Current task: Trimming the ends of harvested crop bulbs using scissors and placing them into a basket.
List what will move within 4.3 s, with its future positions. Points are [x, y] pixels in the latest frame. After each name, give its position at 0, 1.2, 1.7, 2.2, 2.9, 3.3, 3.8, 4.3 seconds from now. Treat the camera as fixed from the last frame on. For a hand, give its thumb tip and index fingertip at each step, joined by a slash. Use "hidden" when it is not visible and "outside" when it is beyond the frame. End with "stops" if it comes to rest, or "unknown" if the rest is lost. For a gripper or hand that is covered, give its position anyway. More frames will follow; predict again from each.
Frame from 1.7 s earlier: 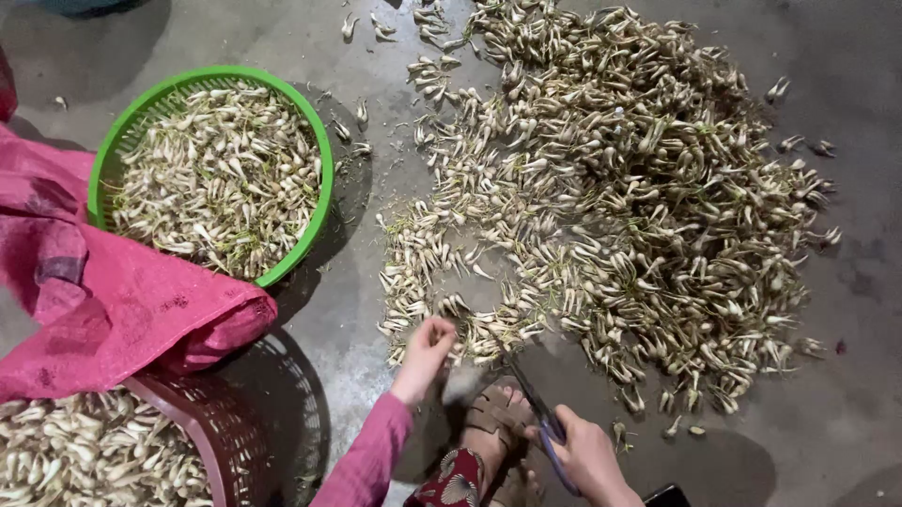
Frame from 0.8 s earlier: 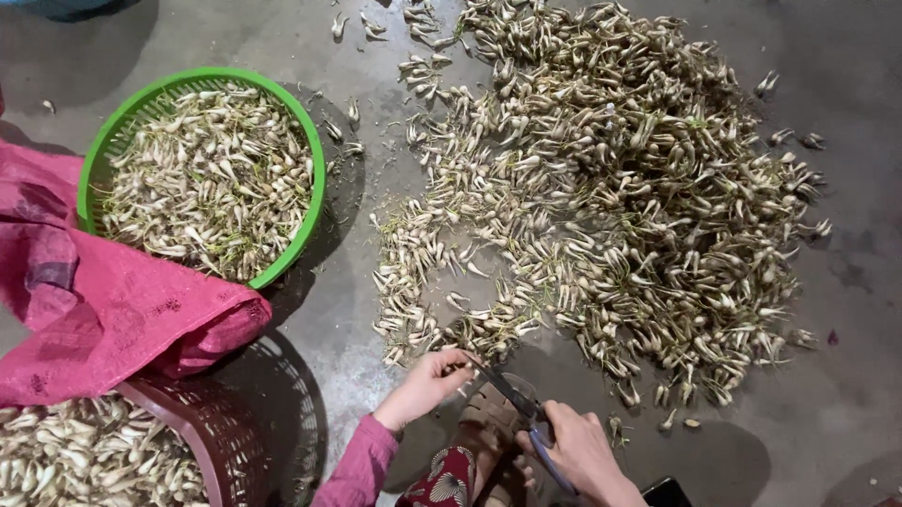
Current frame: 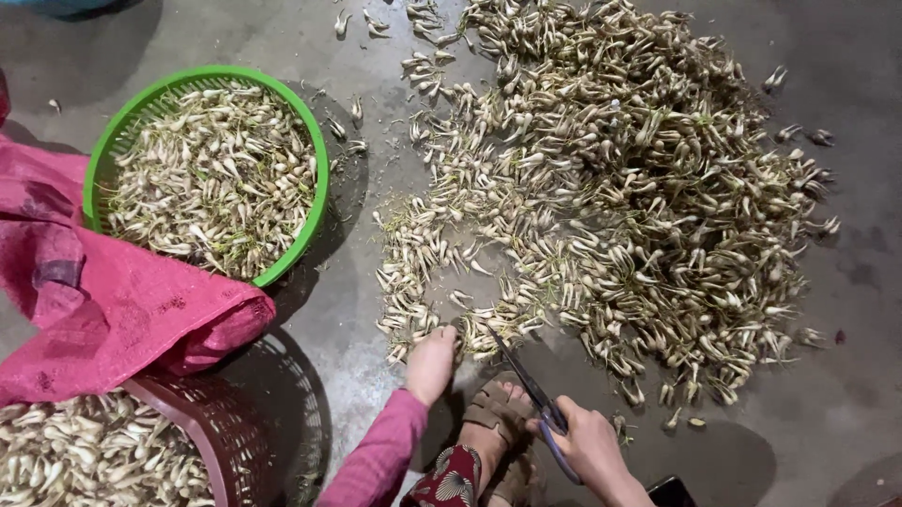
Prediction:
purple-handled scissors: [543, 404] [541, 416] [537, 418] [539, 402] [543, 395] [567, 393] stops
small bunch of white bulbs: [451, 338] [437, 355] [469, 369] [453, 351] hidden hidden hidden hidden
small bunch of white bulbs: hidden hidden hidden hidden hidden hidden [436, 229] [433, 280]
left hand: [451, 346]/[447, 339] [451, 359]/[445, 356] [478, 376]/[478, 374] [454, 371]/[457, 362] [166, 460]/[69, 470] [436, 310]/[417, 253] [447, 237]/[450, 245] [437, 285]/[441, 279]
right hand: [530, 425]/[563, 433] [526, 432]/[554, 439] [523, 435]/[547, 436] [531, 423]/[564, 431] [532, 416]/[561, 424] [554, 412]/[578, 420] [557, 404]/[573, 410] [551, 408]/[571, 410]

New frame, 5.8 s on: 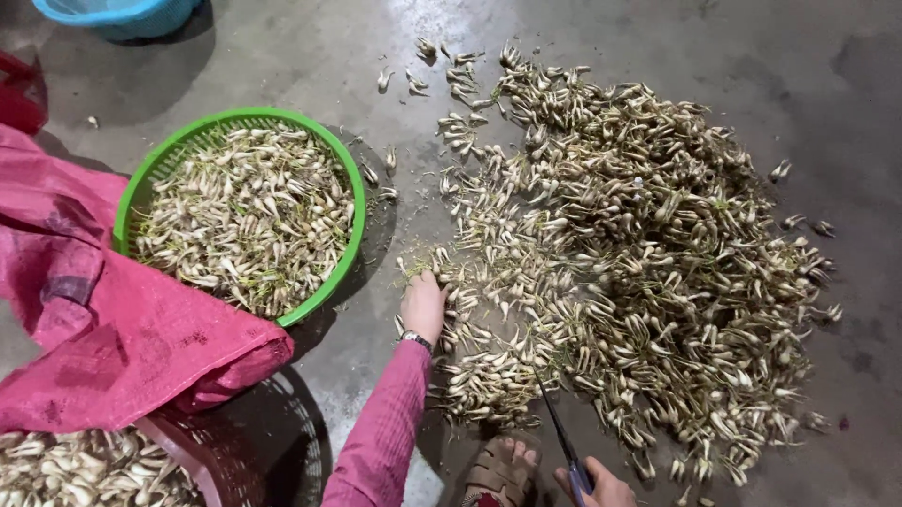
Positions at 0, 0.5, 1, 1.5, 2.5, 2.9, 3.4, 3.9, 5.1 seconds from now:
purple-handled scissors: [569, 455] [569, 456] [568, 455] [546, 461] [575, 457] [575, 460] [559, 468] [573, 459] [575, 460]
small bunch of white bulbs: [430, 283] [421, 342] [420, 348] [493, 401] [487, 283] [498, 341] [506, 398] [503, 380] [487, 367]
left hand: [445, 289]/[427, 285] [423, 331]/[430, 324] [418, 337]/[423, 340] [497, 404]/[508, 402] [494, 295]/[488, 281] [496, 341]/[505, 346] [507, 409]/[507, 418] [506, 388]/[517, 374] [489, 383]/[484, 362]
right hand: [559, 473]/[577, 485] [558, 475]/[577, 487] [557, 474]/[580, 491] [537, 489]/[563, 482] [560, 475]/[584, 486] [560, 472]/[578, 485] [548, 487]/[571, 491] [559, 475]/[582, 490] [560, 478]/[585, 492]

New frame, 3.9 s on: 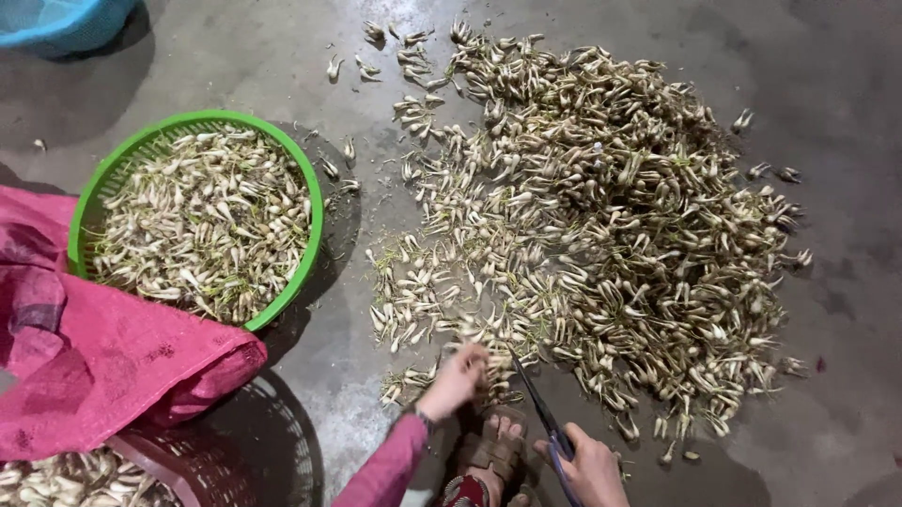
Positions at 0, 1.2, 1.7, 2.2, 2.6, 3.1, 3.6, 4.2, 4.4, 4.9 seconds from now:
purple-handled scissors: [551, 428] [553, 429] [531, 437] [532, 436] [535, 439] [541, 430] [557, 426] [536, 437] [524, 438] [518, 435]
small bunch of white bulbs: [478, 359] [463, 348] [460, 370] [474, 385] [463, 388] hidden hidden hidden hidden hidden
white bulb with stem: hidden hidden hidden hidden hidden hidden [444, 340] [445, 371] [462, 384] [356, 393]
left hand: [481, 367]/[491, 352] [465, 363]/[459, 344] [460, 364]/[467, 345] [477, 379]/[483, 361] [460, 391]/[468, 373] [303, 430]/[271, 395] [443, 362]/[461, 337] [448, 370]/[457, 372] [461, 392]/[468, 386] [356, 405]/[358, 391]
right hand: [538, 446]/[562, 457] [539, 448]/[565, 458] [526, 460]/[542, 455] [523, 458]/[546, 460] [523, 455]/[550, 465] [527, 445]/[551, 457] [544, 440]/[564, 451] [523, 454]/[549, 462] [514, 464]/[541, 458] [513, 458]/[534, 457]

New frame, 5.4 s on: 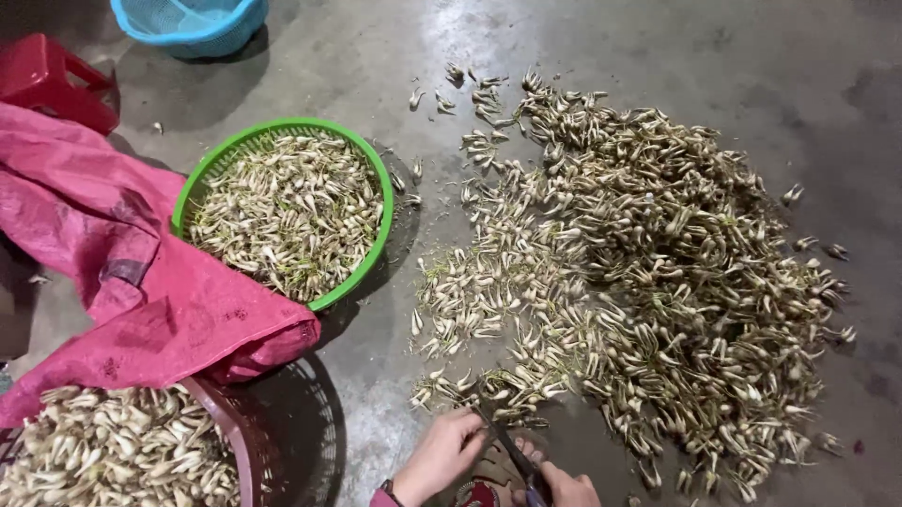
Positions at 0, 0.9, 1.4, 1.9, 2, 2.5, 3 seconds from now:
purple-handled scissors: [526, 469] hidden hidden [533, 457] [529, 461] [549, 464] [584, 465]
handful of small bulbs: hidden [443, 333] [301, 191] hidden hidden hidden hidden
white bulb with stem: hidden hidden hidden [433, 333] [474, 378] hidden hidden
left hand: [480, 437]/[483, 438] [430, 342]/[441, 315] [313, 205]/[316, 205] [428, 338]/[438, 331] [462, 383]/[473, 372] [390, 372]/[393, 340] [448, 320]/[412, 291]

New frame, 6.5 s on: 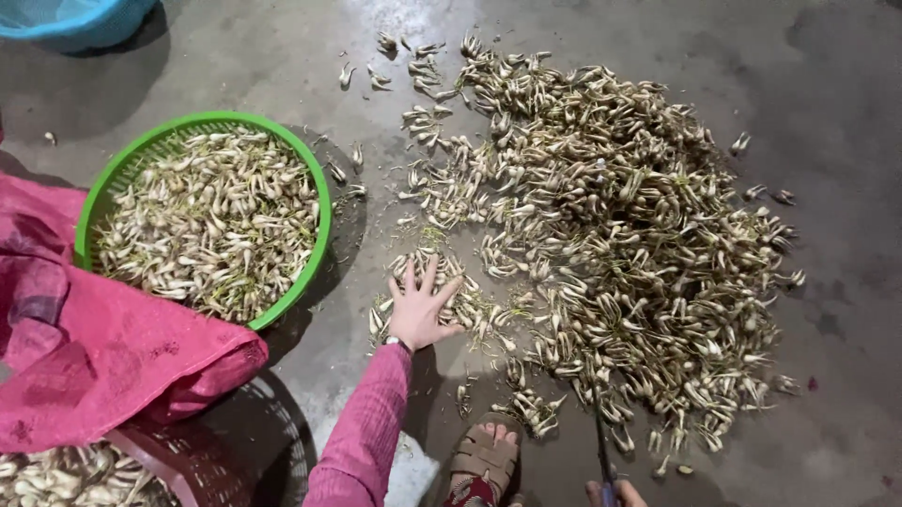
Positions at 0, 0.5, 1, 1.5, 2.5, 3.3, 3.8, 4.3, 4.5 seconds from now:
purple-handled scissors: [605, 465] [599, 463] [601, 471] [608, 471] [596, 472] [588, 470] [581, 469] stops
handful of small bulbs: [426, 289] [434, 336] [210, 256] hidden hidden hidden hidden hidden hidden
left hand: [463, 330]/[461, 275] [443, 342]/[448, 325] [295, 266]/[222, 225] [531, 413]/[542, 409] [457, 307]/[458, 298] unknown

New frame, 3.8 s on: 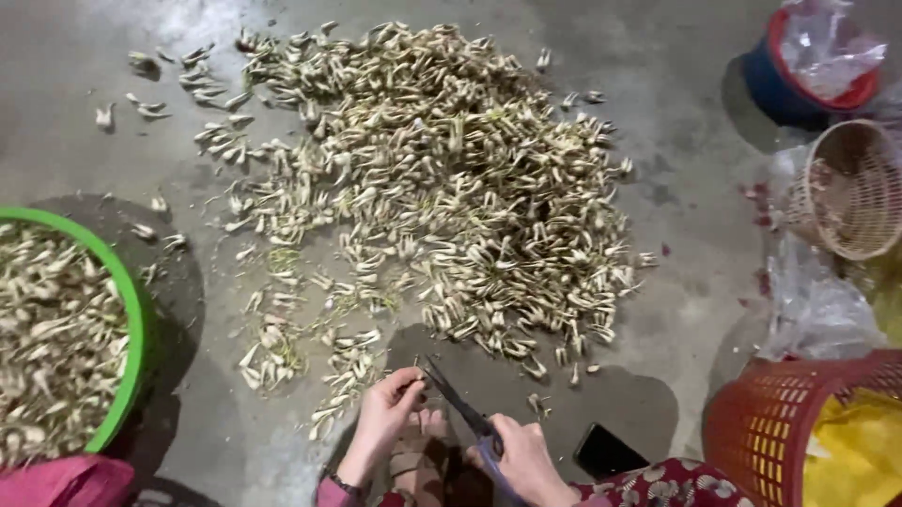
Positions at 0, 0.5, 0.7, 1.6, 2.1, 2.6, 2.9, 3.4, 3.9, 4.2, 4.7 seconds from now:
purple-handled scissors: [478, 425] [475, 434] [479, 432] [481, 440] [470, 442] [475, 432] [476, 429] [471, 432] [469, 435] [464, 441] [472, 430]
small bunch of white bulbs: [420, 377] [413, 399] [413, 397] [388, 363] [402, 396] [341, 345] [340, 339] [337, 360] [361, 376] [392, 397] [375, 331]
left hand: [418, 389]/[423, 377] [415, 406]/[418, 411] [407, 404]/[415, 392] [377, 370]/[379, 355] [399, 401]/[401, 386] [359, 343]/[344, 345] [338, 343]/[338, 342] [340, 356]/[331, 357] [363, 377]/[365, 378] [397, 403]/[405, 396] [387, 336]/[380, 338]
right hand: [468, 453]/[490, 436] [469, 463]/[492, 448] [470, 456]/[500, 452] [471, 453]/[486, 446] [461, 460]/[475, 455] [463, 451]/[489, 457] [467, 449]/[493, 455] [461, 452]/[485, 459] [462, 457]/[480, 456] [454, 466]/[480, 461] [464, 454]/[488, 460]

